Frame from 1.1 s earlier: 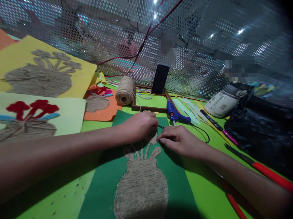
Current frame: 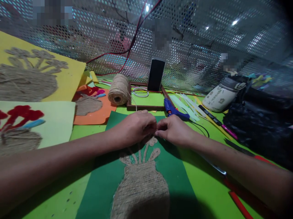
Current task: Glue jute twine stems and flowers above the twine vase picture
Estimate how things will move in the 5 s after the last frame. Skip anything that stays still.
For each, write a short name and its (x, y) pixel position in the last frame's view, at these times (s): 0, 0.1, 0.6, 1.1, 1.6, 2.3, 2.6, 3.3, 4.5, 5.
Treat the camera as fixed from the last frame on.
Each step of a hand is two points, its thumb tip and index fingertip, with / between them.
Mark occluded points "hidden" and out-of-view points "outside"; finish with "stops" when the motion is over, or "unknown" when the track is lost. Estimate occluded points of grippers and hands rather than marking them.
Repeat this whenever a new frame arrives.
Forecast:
strand of jute twine: (136, 109) (137, 108) (140, 119) (140, 117) (140, 116) (140, 118) (139, 118) (138, 115) stops
left hand: (155, 129)/(152, 130) (154, 128)/(153, 128) (152, 150)/(152, 152) (154, 152)/(153, 148) (152, 146)/(154, 145) (153, 150)/(153, 147) (154, 149)/(154, 146) (151, 143)/(153, 142) (153, 138)/(150, 141) (150, 136)/(146, 140)
right hand: (156, 134)/(155, 137) (156, 133)/(156, 137) (157, 136)/(158, 139) (158, 139)/(158, 143) (158, 139)/(158, 144) (159, 140)/(160, 145) (159, 142)/(158, 147) (161, 141)/(162, 147) (181, 129)/(174, 126) (183, 123)/(178, 122)

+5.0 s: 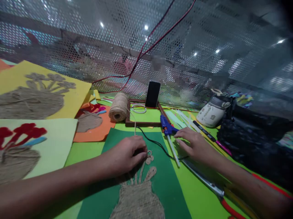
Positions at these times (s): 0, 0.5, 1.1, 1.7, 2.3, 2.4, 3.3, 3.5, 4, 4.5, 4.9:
blue hot glue gun: (168, 127) (169, 125) (185, 152) (179, 153) (178, 153) (179, 153) (190, 137) (183, 128) (168, 127) stops
strand of jute twine: (135, 130) (136, 130) (136, 131) (136, 131) (136, 131) (136, 131) (137, 132) (136, 133) (141, 131) stops
left hand: (147, 153)/(144, 157) (148, 153)/(145, 157) (147, 153)/(145, 157) (146, 153)/(145, 157) (147, 153)/(145, 157) (146, 154)/(145, 157) (151, 158)/(149, 162) (152, 157)/(147, 162) (151, 161)/(150, 165) (151, 154)/(148, 155) (152, 154)/(148, 155)
right hand: (179, 139)/(174, 138) (173, 130)/(169, 124) (189, 166)/(188, 170) (180, 164)/(186, 170) (179, 163)/(184, 170) (180, 163)/(184, 169) (187, 147)/(182, 139) (183, 134)/(178, 124) (175, 133)/(169, 125) (158, 154)/(152, 156) (153, 156)/(153, 159)

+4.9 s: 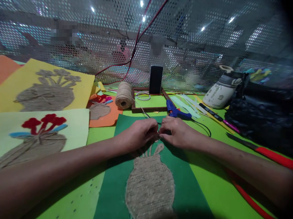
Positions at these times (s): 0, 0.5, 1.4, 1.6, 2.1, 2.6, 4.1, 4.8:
left hand: (158, 134)/(155, 135) (154, 135)/(158, 137) (151, 135)/(159, 139) (154, 135)/(161, 139) (154, 138)/(159, 141) (155, 135)/(162, 138) (151, 142)/(156, 142) (149, 136)/(159, 138)
right hand: (160, 135)/(159, 138) (163, 136)/(163, 140) (165, 137)/(165, 142) (165, 136)/(164, 140) (163, 137)/(163, 142) (164, 137)/(165, 142) (164, 137)/(165, 141) (168, 134)/(165, 134)

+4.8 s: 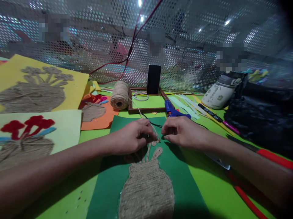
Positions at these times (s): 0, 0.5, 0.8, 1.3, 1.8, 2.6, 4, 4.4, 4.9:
strand of jute twine: (143, 116) (143, 117) (143, 116) (145, 116) (145, 117) (151, 124) (145, 121) stops
left hand: (146, 139)/(157, 141) (151, 138)/(159, 141) (147, 135)/(155, 136) (144, 135)/(153, 136) (144, 135)/(153, 136) (152, 120)/(142, 120) (142, 134)/(124, 136) (124, 143)/(106, 150) (109, 111)/(105, 115)
right hand: (167, 137)/(164, 137) (162, 141)/(164, 145) (164, 141)/(164, 144) (161, 142)/(162, 145) (165, 140)/(166, 147) (198, 130)/(203, 136) (200, 136)/(206, 138) (228, 147)/(243, 160) (256, 190)/(227, 161)

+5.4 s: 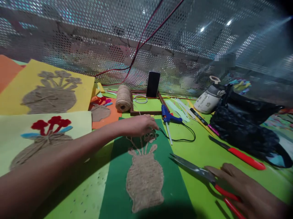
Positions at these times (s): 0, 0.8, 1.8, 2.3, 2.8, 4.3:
blue hot glue gun: (168, 116) (168, 116) (168, 116) (168, 116) (168, 116) (174, 132)
scissors with red and yellow handles: (207, 175) (183, 153) (182, 152) (189, 155) (209, 164) (209, 164)
strand of jute twine: (141, 116) (137, 115) (137, 115) (131, 117) (130, 126) (132, 123)
left hand: (152, 132)/(158, 132) (152, 133)/(151, 135) (150, 132)/(149, 135) (131, 122)/(132, 123) (125, 132)/(119, 134) (143, 150)/(146, 154)
right hand: (224, 187)/(207, 170) (197, 160)/(183, 148) (194, 156)/(184, 147) (205, 162)/(191, 150) (213, 155)/(205, 148) (179, 138)/(177, 139)

